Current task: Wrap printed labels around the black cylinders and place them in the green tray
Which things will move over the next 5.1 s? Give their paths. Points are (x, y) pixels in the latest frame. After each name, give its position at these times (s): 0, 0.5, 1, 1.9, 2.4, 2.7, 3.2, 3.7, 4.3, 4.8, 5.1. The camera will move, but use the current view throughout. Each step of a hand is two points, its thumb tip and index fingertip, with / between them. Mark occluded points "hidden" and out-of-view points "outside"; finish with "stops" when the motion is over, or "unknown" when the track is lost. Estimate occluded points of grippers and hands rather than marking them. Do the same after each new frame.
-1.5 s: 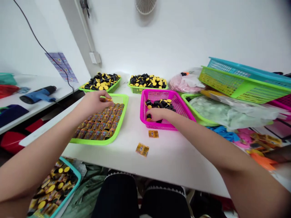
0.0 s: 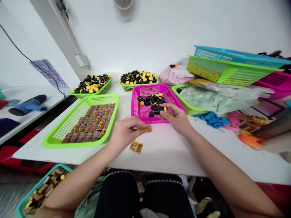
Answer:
black cylinder with yellow cap: (160, 110) (157, 119) (155, 120) (145, 127) (143, 128) (143, 129) (145, 129) (144, 131) (145, 126) (82, 102) hidden
black cylinder with yellow cap: (151, 114) (151, 114) (151, 114) (151, 114) (151, 114) (151, 114) (151, 114) (151, 114) (151, 114) (149, 114) (150, 104)
orange printed label: (145, 128) (150, 124) (149, 122) (144, 131) (142, 132) (142, 132) (144, 132) (143, 135) (144, 131) hidden hidden
left hand: (147, 129)/(146, 128) (148, 125)/(151, 127) (150, 125)/(152, 116) (154, 134)/(148, 110) (152, 136)/(146, 110) (152, 135)/(146, 108) (155, 135)/(144, 110) (153, 140)/(149, 113) (153, 133)/(146, 113) (93, 106)/(90, 105) (97, 113)/(92, 113)
right hand: (161, 112)/(161, 105) (160, 117)/(158, 112) (156, 123)/(155, 115) (145, 135)/(142, 125) (146, 137)/(142, 129) (145, 138)/(142, 131) (146, 137)/(144, 129) (148, 140)/(143, 131) (148, 137)/(142, 129) (150, 118)/(148, 118) (145, 107)/(145, 104)

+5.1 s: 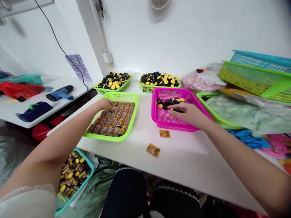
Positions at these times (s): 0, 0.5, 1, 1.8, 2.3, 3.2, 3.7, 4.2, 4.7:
black cylinder with yellow cap: (175, 110) (201, 115) (202, 117) (188, 122) (178, 125) (167, 134) (168, 131) (101, 98) hidden
black cylinder with yellow cap: hidden (176, 112) (176, 112) (176, 112) (176, 112) (176, 112) (176, 112) (175, 116) (187, 111)
orange printed label: (153, 150) (155, 146) (157, 142) (175, 131) (172, 128) (166, 137) (167, 134) hidden hidden
left hand: (118, 109)/(113, 108) (158, 167)/(158, 149) (151, 154)/(161, 150) (173, 130)/(177, 128) (175, 131)/(175, 122) (176, 143)/(174, 124) (173, 137)/(168, 127) (110, 103)/(105, 100) (123, 108)/(123, 104)
right hand: (169, 111)/(168, 108) (205, 113)/(208, 112) (208, 115)/(209, 113) (196, 119)/(199, 126) (183, 127)/(193, 131) (169, 142)/(167, 132) (170, 137)/(173, 128) (177, 117)/(173, 117) (183, 115)/(188, 107)

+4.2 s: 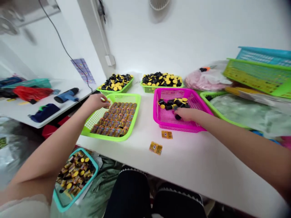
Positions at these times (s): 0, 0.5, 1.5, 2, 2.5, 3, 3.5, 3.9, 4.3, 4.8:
black cylinder with yellow cap: (178, 116) (189, 111) (191, 120) (193, 127) (185, 131) (176, 133) (173, 133) (169, 134) (170, 134) (130, 97)
orange printed label: (156, 148) (156, 148) (169, 140) (177, 136) (178, 134) (171, 136) (172, 136) (167, 139) (167, 138) hidden
left hand: (112, 104)/(108, 102) (125, 109)/(125, 104) unknown
right hand: (180, 117)/(176, 117) (185, 114)/(190, 106) (190, 125)/(190, 118) (198, 128)/(194, 120) (189, 137)/(187, 126) (179, 135)/(178, 129) (175, 141)/(173, 127) (170, 146)/(168, 133) (171, 145)/(168, 137) (182, 118)/(183, 104)

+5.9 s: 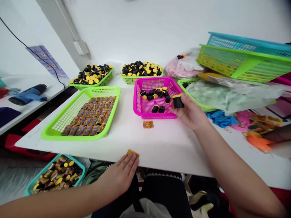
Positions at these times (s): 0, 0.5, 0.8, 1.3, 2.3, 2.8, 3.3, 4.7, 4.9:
black cylinder with yellow cap: (178, 101) (170, 107) (168, 109) (159, 116) (159, 132) (158, 135) (157, 132) (146, 124) (145, 123)
orange printed label: (133, 154) (149, 123) (155, 121) (152, 120) (154, 132) (153, 134) (152, 131) hidden hidden
left hand: (131, 170)/(138, 161) (148, 122)/(149, 119) (155, 120)/(155, 114) (156, 124)/(143, 100) (162, 140)/(163, 132) (160, 141)/(163, 132) (160, 140)/(164, 124) (156, 130)/(146, 116) (153, 126)/(142, 115)
right hand: (178, 96)/(178, 96) (173, 104)/(176, 103) (170, 106)/(168, 100) (160, 116)/(157, 107) unknown

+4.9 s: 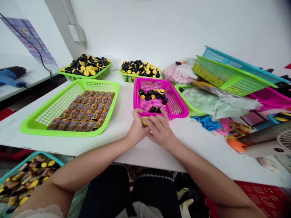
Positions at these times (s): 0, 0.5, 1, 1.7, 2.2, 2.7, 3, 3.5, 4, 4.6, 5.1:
black cylinder with yellow cap: (145, 122) (147, 123) (146, 124) (144, 123) (102, 89) hidden hidden hidden hidden hidden hidden
black cylinder with yellow cap: (153, 110) (153, 110) (153, 110) (153, 110) (154, 110) (157, 101) (169, 102) (163, 106) (167, 106) (159, 112) (151, 116)
orange printed label: hidden hidden hidden hidden (146, 124) (146, 124) (145, 135) (143, 165) (147, 114) (146, 117) (146, 119)
left hand: (153, 126)/(143, 114) (156, 130)/(150, 112) (155, 133)/(152, 109) (151, 129)/(146, 124) (107, 86)/(104, 86) (112, 89)/(110, 86) (150, 139)/(151, 127) (133, 175)/(148, 169) (151, 115)/(147, 102) (149, 119)/(142, 99) (153, 123)/(140, 98)
right hand: (147, 127)/(142, 121) (146, 130)/(145, 122) (147, 132)/(147, 125) (148, 128)/(153, 111) (155, 114)/(153, 113) (155, 105)/(152, 102) (165, 106)/(169, 97) (161, 109)/(161, 103) (169, 106)/(166, 100) (160, 114)/(158, 107) (154, 120)/(154, 108)

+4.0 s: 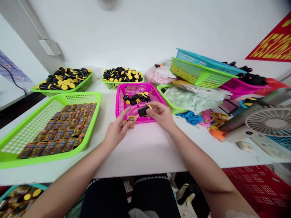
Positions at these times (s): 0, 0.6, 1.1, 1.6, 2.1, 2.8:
black cylinder with yellow cap: (145, 111) (139, 118) (133, 123) (130, 124) (126, 130) (127, 128)
orange printed label: (131, 120) (131, 123) (129, 126) (129, 127) (126, 134) hidden
left hand: (133, 122)/(129, 109) (132, 126)/(123, 107) (136, 129)/(120, 106) (136, 126)/(123, 108) (136, 136)/(126, 111) (132, 133)/(128, 119)
right hand: (146, 111)/(145, 105) (139, 120)/(138, 112) (135, 126)/(134, 115) (132, 131)/(128, 119) (127, 139)/(122, 130) (128, 136)/(124, 130)

